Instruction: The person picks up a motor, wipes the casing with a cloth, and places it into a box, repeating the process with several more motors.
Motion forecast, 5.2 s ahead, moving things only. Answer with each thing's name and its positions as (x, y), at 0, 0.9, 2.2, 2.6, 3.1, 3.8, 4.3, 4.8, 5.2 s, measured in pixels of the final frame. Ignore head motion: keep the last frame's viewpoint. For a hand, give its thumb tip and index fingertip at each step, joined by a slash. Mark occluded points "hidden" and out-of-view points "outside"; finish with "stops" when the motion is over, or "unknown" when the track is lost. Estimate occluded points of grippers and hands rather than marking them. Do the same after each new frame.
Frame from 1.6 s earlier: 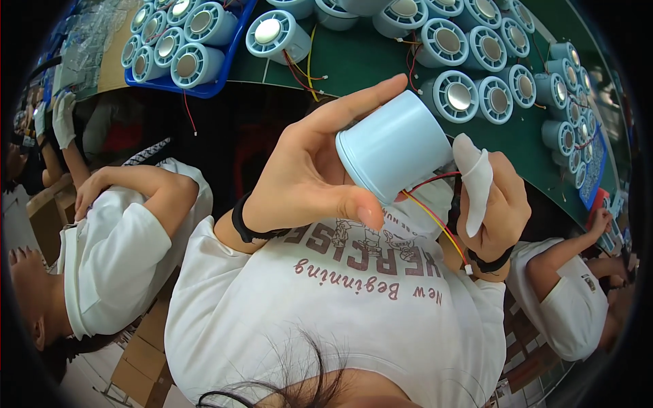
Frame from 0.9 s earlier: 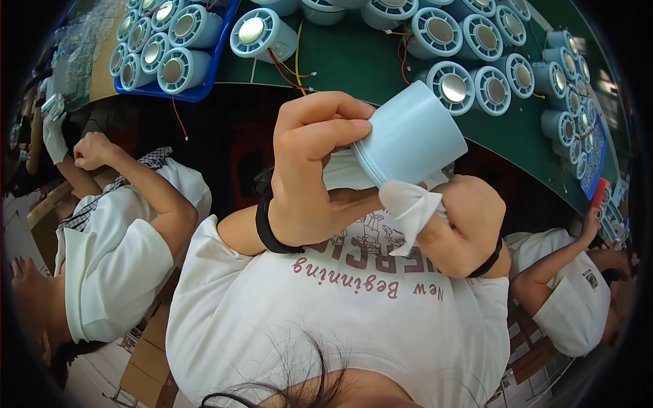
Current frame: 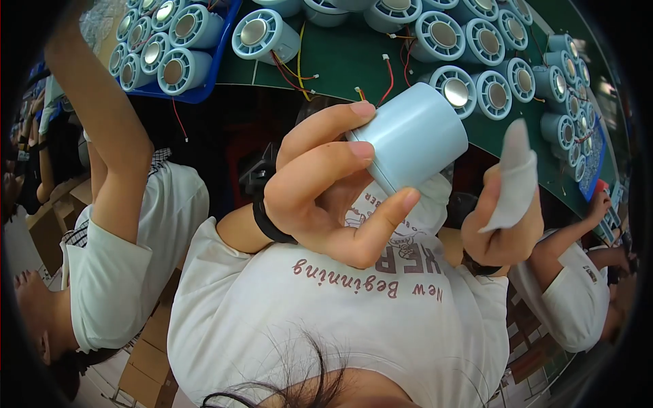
white wiping cloth: (513, 178) (588, 95) (556, 76) (569, 43) hidden (508, 130) (467, 148) (624, 126) (611, 91)
light blue cylindrical motor: (410, 138) (272, 40) (153, 5) stops
left hand: (403, 171)/(407, 197) (265, 93)/(262, 63) (423, 144)/(427, 41) (450, 140)/(460, 54) (387, 97)/(395, 42) (480, 134)/(478, 120) (452, 122)/(451, 113) (460, 8)/outside outside
right hand: (491, 166)/(495, 139) (576, 87)/(572, 78) (556, 55)/(544, 49) unknown

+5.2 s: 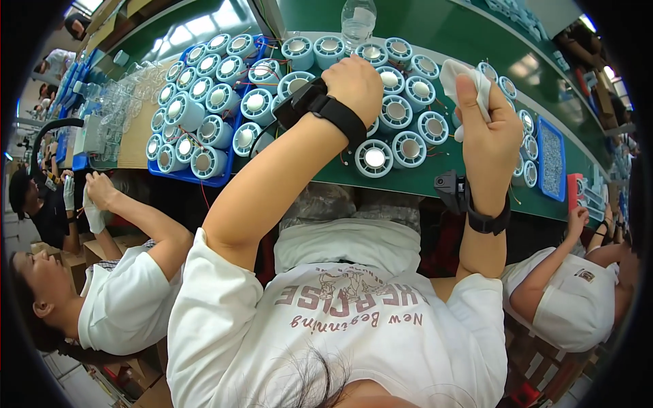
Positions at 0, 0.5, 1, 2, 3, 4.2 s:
white wiping cloth: (464, 87) (466, 98) (465, 149) (415, 195) (410, 191) (399, 147)
light blue cylindrical motor: hidden hidden (357, 120) (356, 201) (355, 190) (329, 179)
left hand: (362, 89)/(356, 80) (369, 78)/(353, 64) (358, 162)/(317, 99) (349, 237)/(342, 224) (343, 235)/(335, 204) (330, 212)/(306, 154)
right hand: (459, 78)/(456, 74) (462, 94)/(456, 89) (461, 148)/(458, 128) (402, 227)/(404, 199) (393, 197)/(404, 189) (381, 178)/(384, 167)

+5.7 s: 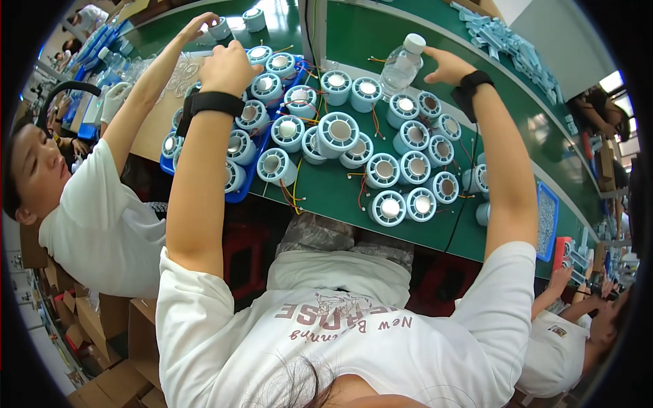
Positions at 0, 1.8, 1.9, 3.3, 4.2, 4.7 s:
white wiping cloth: hidden (494, 183) (505, 167) hidden (476, 207) (472, 233)
light blue cylindrical motor: hidden (455, 172) (469, 150) hidden hidden hidden
light blue cylindrical motor: hidden hidden hidden (362, 40) (431, 203) (426, 221)
left hand: (259, 66)/(235, 52) (391, 196)/(419, 226) (391, 203)/(417, 232) (360, 222)/(361, 222) (407, 246)/(423, 187) (391, 202)/(414, 213)
right hand: (428, 74)/(419, 48) (456, 210)/(457, 146) (470, 186)/(473, 130) (377, 46)/(348, 30) (445, 217)/(433, 181) (436, 258)/(442, 187)

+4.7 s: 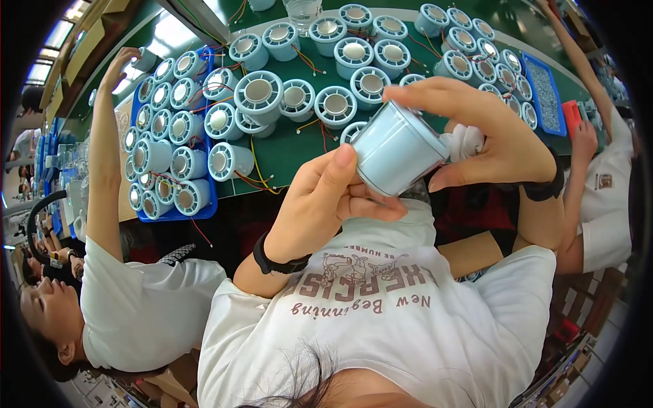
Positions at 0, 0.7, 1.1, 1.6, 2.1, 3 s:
white wiping cloth: (464, 142) hidden hidden hidden outside (449, 100)
light blue cylindrical motor: (399, 149) (459, 96) (456, 86) (456, 86) (456, 86) hidden
light blue cylindrical motor: hidden hidden hidden outside outside (382, 126)
left hand: (341, 147)/(386, 141) (357, 175)/(362, 141) (363, 185)/(371, 160) (349, 184)/(357, 160) (361, 206)/(368, 141) (362, 161)/(359, 109)
right hand: (431, 189)/(396, 99) (461, 116)/(463, 80) outside outside outside (434, 169)/(370, 72)

